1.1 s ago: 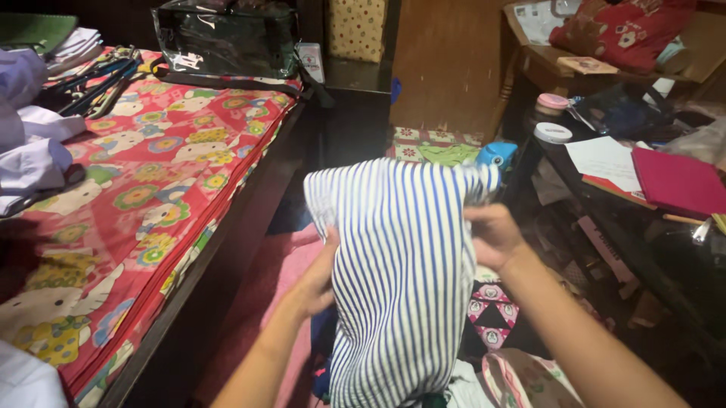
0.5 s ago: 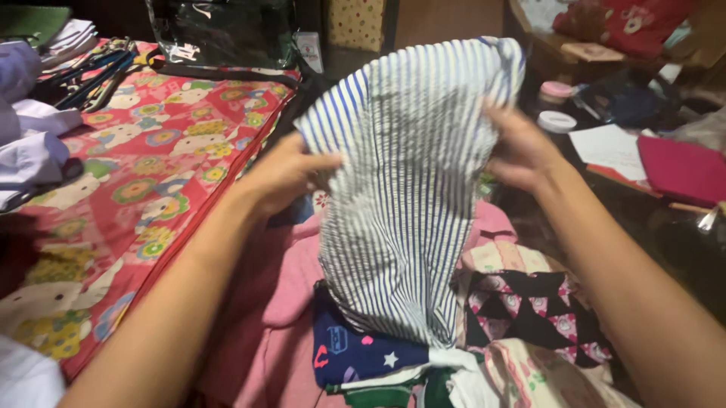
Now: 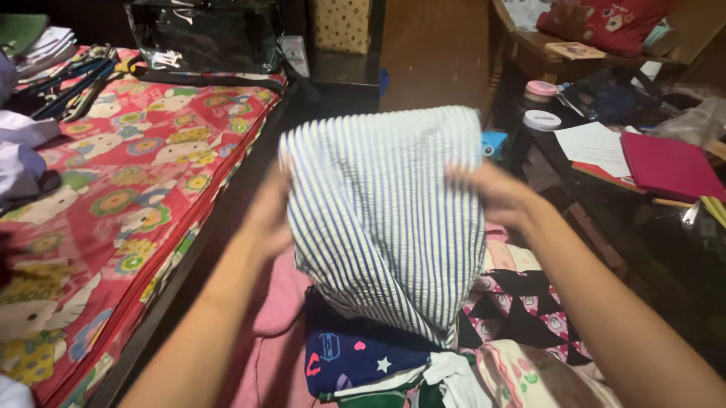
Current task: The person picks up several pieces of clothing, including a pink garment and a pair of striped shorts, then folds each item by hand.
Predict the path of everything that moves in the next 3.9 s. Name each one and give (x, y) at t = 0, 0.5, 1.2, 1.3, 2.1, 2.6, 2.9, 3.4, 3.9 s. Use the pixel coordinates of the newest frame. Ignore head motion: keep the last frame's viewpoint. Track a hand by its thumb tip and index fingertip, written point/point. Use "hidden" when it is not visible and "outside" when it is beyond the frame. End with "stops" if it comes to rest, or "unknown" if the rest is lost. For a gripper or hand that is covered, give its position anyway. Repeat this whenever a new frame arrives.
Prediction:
blue and white striped shorts: (388, 218) (393, 225) (381, 219) (377, 206) (391, 208) (400, 235) (388, 200) (375, 331) (375, 289)
left hand: (293, 166)/(313, 161) (341, 207)/(340, 207) (313, 137)/(315, 141) (297, 109)/(304, 113) (295, 111)/(298, 113) (282, 97)/(291, 98) (320, 121)/(299, 72) (302, 363)/(288, 318) (319, 277)/(299, 246)
right hand: (450, 171)/(443, 164) (455, 166)/(446, 157) (476, 110)/(469, 120) (483, 96)/(468, 108) (483, 114)/(481, 113) (470, 118)/(465, 116) (475, 119)/(474, 95) (485, 364)/(486, 364) (441, 265)/(430, 248)

